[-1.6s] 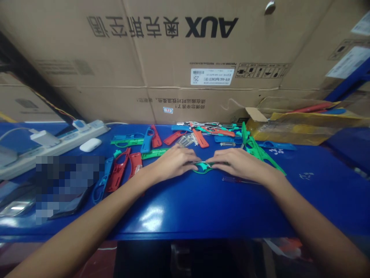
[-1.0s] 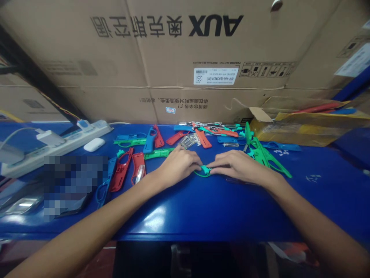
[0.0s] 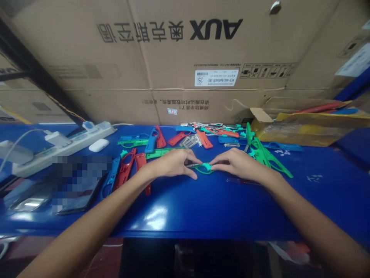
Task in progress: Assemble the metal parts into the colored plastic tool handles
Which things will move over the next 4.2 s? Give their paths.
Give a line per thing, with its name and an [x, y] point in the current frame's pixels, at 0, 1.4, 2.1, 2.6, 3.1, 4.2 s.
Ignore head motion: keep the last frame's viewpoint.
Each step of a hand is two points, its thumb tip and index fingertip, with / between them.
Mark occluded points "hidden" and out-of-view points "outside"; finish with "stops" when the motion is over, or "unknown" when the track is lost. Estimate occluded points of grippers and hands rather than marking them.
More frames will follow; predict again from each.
green handle shell with teal trigger: [205, 168] [210, 165] [211, 167] [212, 167] [212, 166] [209, 165]
thin metal rod with tube: [194, 164] hidden [204, 159] [206, 157] [206, 158] [204, 156]
left hand: [198, 177]/[204, 166] [197, 162]/[201, 163] [198, 163]/[203, 163] [199, 163]/[207, 158] [199, 164]/[208, 163] [199, 167]/[200, 163]
right hand: [211, 169]/[208, 168] [219, 161]/[219, 167] [211, 152]/[209, 154] [211, 149]/[209, 151] [216, 164]/[215, 163] [217, 165]/[217, 163]

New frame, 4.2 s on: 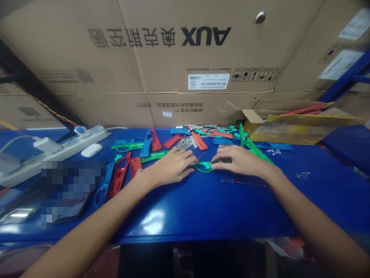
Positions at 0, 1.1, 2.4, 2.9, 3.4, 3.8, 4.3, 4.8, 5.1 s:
left hand: [194, 169]/[196, 165] [182, 148]/[181, 151] [187, 146]/[188, 144] [191, 149]/[191, 148] [200, 157]/[199, 150] [201, 156]/[200, 155] [197, 154]/[200, 151] [202, 154]/[204, 147] [199, 153]/[201, 148]
right hand: [212, 166]/[212, 164] [273, 153]/[279, 153] [278, 159]/[282, 158] [251, 141]/[254, 144] [212, 148]/[212, 149] [209, 150]/[210, 147] [206, 151]/[206, 155] [209, 149]/[210, 153] [209, 150]/[208, 153]

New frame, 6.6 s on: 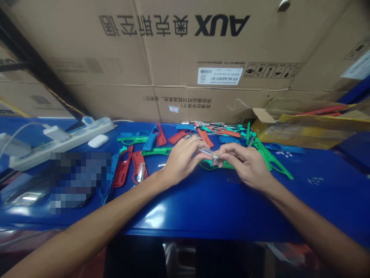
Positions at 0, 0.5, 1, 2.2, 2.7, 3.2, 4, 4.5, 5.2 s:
clear cartridge with metal valve: [209, 154] [210, 150] [268, 118] [219, 160] stops
left hand: [211, 156]/[207, 152] [210, 154]/[207, 148] [209, 150]/[209, 145] [204, 158]/[204, 159] stops
right hand: [220, 156]/[217, 158] [223, 150]/[219, 150] [262, 119]/[250, 124] [210, 164]/[208, 160] stops

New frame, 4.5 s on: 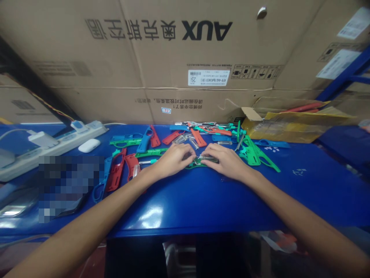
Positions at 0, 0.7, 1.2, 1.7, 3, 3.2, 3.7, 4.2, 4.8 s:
left hand: [195, 156]/[194, 159] [195, 156]/[195, 159] [195, 155]/[195, 159] [195, 156]/[195, 159] [197, 159]/[197, 162] [198, 160]/[198, 163] [197, 161]/[198, 161] [186, 169]/[188, 162] [182, 165]/[185, 160]

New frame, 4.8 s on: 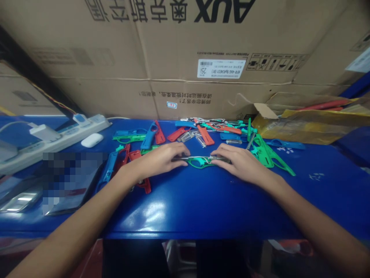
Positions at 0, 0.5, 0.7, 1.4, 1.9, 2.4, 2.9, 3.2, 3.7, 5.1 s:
green handle shell with teal trigger: [202, 162] [201, 162] [201, 162] [202, 162] [202, 162] [202, 163] [201, 164] [199, 165] [200, 163] [212, 162]
left hand: [189, 164]/[191, 159] [185, 160]/[189, 161] [185, 160]/[188, 162] [184, 162]/[199, 159] [184, 162]/[197, 161] [182, 161]/[195, 162] [181, 161]/[195, 162] [184, 161]/[193, 161] [184, 160]/[189, 163] [191, 155]/[195, 149]
right hand: [213, 161]/[210, 156] [213, 161]/[209, 157] [212, 162]/[208, 158] [211, 158]/[208, 155] [214, 159]/[205, 157] [218, 162]/[205, 159] [212, 169]/[205, 164] [209, 169]/[200, 165] [209, 169]/[203, 163] [260, 137]/[267, 149]

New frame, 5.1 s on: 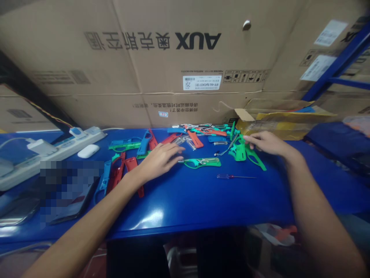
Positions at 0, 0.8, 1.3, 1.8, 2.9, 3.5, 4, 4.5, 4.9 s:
green handle cover half: [252, 152] [218, 135] [202, 153] [202, 160] [203, 162] [204, 162] [204, 162] [198, 154] [195, 155]
left hand: [182, 158]/[185, 152] [183, 154]/[185, 138] [186, 161]/[187, 154] [185, 163]/[185, 160] [186, 163]/[187, 162] [188, 164]/[189, 161] [188, 163]/[188, 163] [183, 159]/[185, 155] [179, 157]/[185, 155]
right hand: [241, 138]/[249, 147] [234, 128]/[226, 128] [211, 157]/[205, 148] [211, 166]/[208, 158] [210, 166]/[209, 162] [213, 167]/[215, 162] [212, 168]/[214, 163] [211, 157]/[204, 154] [209, 157]/[202, 155]

